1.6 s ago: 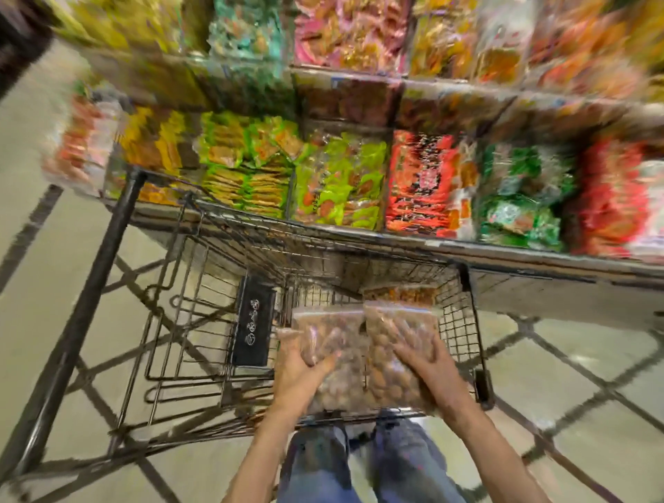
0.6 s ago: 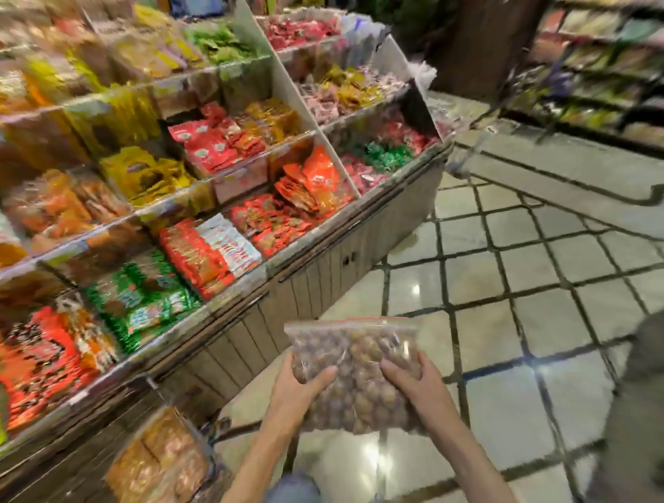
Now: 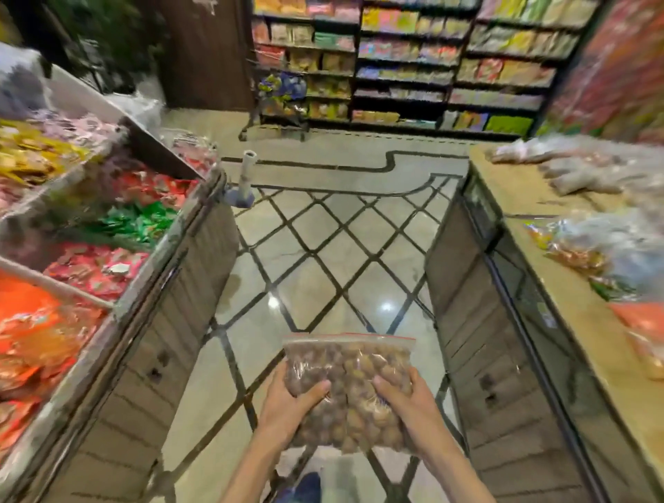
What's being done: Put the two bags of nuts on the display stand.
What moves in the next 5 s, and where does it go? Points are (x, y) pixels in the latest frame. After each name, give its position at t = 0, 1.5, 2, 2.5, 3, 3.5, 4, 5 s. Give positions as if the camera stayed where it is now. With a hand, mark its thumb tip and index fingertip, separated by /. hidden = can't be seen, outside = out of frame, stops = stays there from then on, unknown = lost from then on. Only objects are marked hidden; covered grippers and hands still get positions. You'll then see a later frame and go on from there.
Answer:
clear zip bag of dark brown nuts: (314, 392) (438, 163) (475, 155) (512, 159) (542, 169) (540, 170) (543, 160) (538, 159)
clear zip bag of light brown nuts: (378, 393) (463, 165) (491, 160) (525, 161) (536, 172) (557, 169) (554, 178) (549, 172)
left hand: (335, 387)/(310, 361) (450, 151)/(444, 153) (483, 147)/(484, 144) (520, 151)/(523, 149) (551, 159)/(550, 158) (547, 161)/(547, 158) (546, 154)/(548, 145) (494, 155)/(506, 156)
right hand: (369, 386)/(380, 367) (469, 148)/(478, 162) (502, 142)/(516, 170) (537, 145)/(547, 171) (548, 159)/(558, 181) (563, 160)/(577, 176) (557, 170)/(575, 184) (495, 158)/(518, 165)

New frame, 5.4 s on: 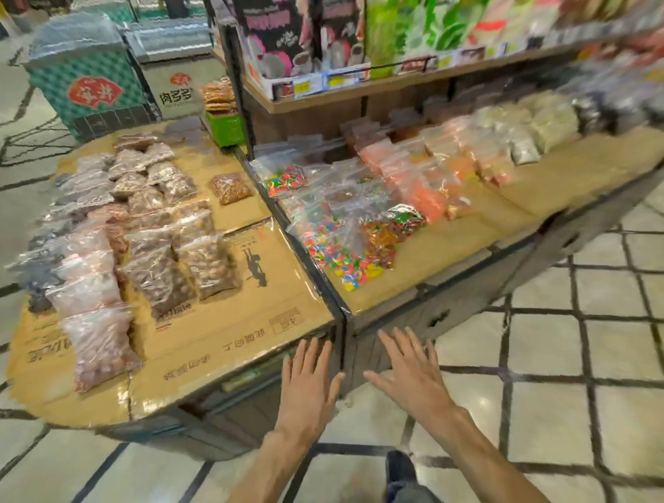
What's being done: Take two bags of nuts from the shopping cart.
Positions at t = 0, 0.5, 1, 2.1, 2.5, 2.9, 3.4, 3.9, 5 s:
left hand: (341, 373)/(329, 338) (564, 356)/(538, 328) outside outside outside outside outside outside outside
right hand: (365, 369)/(381, 329) (592, 365)/(596, 341) outside outside outside outside outside outside outside

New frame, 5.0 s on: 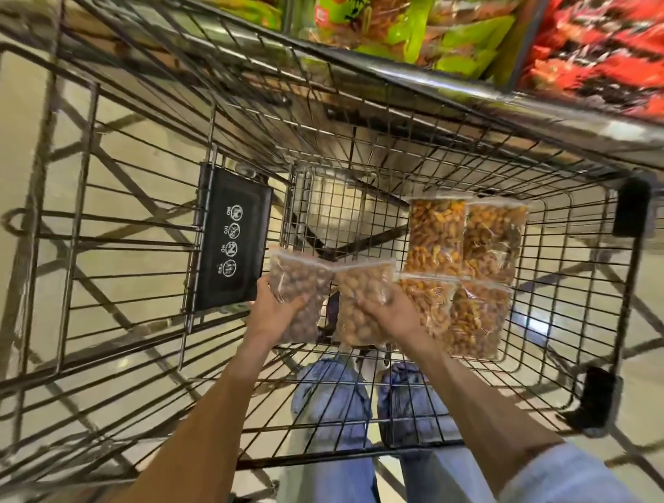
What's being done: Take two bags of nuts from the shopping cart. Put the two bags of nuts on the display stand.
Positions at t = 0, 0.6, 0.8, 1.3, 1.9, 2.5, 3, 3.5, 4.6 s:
clear zip bag of dark brown nuts: (299, 296) (334, 312) (406, 354) outside hidden outside outside hidden outside
clear zip bag of light brown nuts: (365, 302) (448, 335) (549, 398) outside hidden outside outside outside outside
left hand: (309, 297)/(283, 278) (373, 325)/(315, 266) (481, 401)/(383, 285) unknown
right hand: (354, 306)/(368, 295) (453, 341)/(470, 299) (572, 415)/(572, 343) outside unknown

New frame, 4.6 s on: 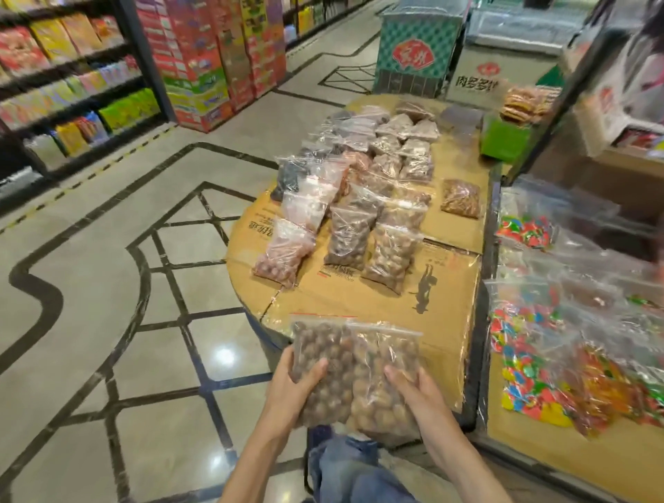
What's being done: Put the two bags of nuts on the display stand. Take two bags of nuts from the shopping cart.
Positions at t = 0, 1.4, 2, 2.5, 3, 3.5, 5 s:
clear zip bag of dark brown nuts: (323, 372) (336, 265) (332, 267) (332, 267) (332, 267) hidden hidden
clear zip bag of light brown nuts: (385, 381) (375, 276) (375, 283) (375, 283) (375, 283) hidden hidden
left hand: (332, 363)/(313, 343) (335, 251)/(323, 237) (332, 270)/(324, 242) (345, 340)/(345, 313) (421, 502)/(432, 456) outside unknown
right hand: (388, 359)/(404, 347) (371, 263)/(384, 263) (369, 285)/(411, 273) (369, 359)/(409, 334) outside outside unknown

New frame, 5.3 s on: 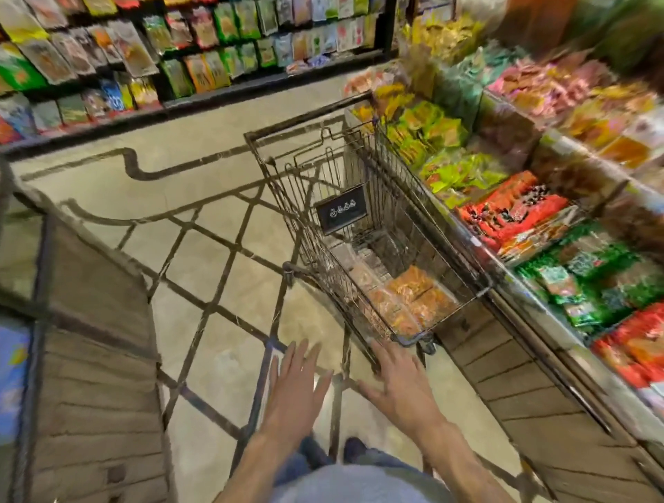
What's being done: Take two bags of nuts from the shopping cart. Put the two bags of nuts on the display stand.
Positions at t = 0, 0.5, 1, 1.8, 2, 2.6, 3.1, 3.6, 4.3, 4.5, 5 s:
clear zip bag of dark brown nuts: (344, 257) (344, 257) (344, 257) (344, 257) (339, 256) (335, 244) (339, 235) (350, 197) (423, 280) (463, 380) outside
clear zip bag of light brown nuts: (364, 276) (364, 276) (364, 276) (364, 276) (364, 276) (354, 278) (365, 267) (381, 241) (452, 345) (487, 480) outside
left hand: (327, 369)/(317, 337) (349, 236)/(352, 233) (351, 234)/(349, 234) (341, 267)/(336, 258) (341, 259)/(341, 249) (342, 246)/(341, 243) (349, 234)/(346, 234) (364, 190)/(366, 200) (432, 286)/(446, 284) (476, 392)/(493, 380) outside
right hand: (353, 377)/(371, 339) (361, 257)/(387, 255) (362, 228)/(384, 245) (357, 266)/(366, 278) (357, 267)/(364, 278) (350, 272)/(363, 286) (365, 262)/(371, 271) (385, 231)/(393, 245) (460, 338)/(476, 345) (502, 481)/(515, 492) outside

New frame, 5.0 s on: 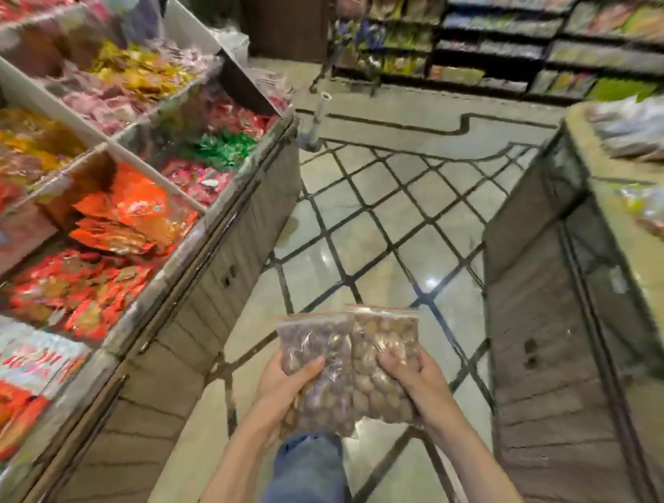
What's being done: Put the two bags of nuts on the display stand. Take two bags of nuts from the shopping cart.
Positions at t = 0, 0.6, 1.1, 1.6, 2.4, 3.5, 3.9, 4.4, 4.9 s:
clear zip bag of dark brown nuts: (317, 374) (417, 197) (483, 136) (522, 116) (577, 107) (606, 122) (604, 121) (604, 121) hidden
clear zip bag of light brown nuts: (385, 365) (463, 222) (518, 161) (549, 141) (594, 122) (618, 132) (616, 134) (616, 134) hidden
left hand: (326, 364)/(316, 347) (423, 199)/(418, 197) (490, 134)/(483, 137) (530, 114)/(526, 119) (588, 102)/(588, 106) (608, 116)/(610, 107) (593, 121)/(602, 116) (591, 135)/(605, 145) (589, 203)/(600, 235)
right hand: (380, 357)/(382, 344) (462, 212)/(466, 212) (519, 153)/(523, 156) (552, 132)/(557, 141) (606, 102)/(608, 137) (618, 123)/(632, 141) (602, 128)/(628, 142) (586, 150)/(615, 165) (577, 204)/(577, 259)

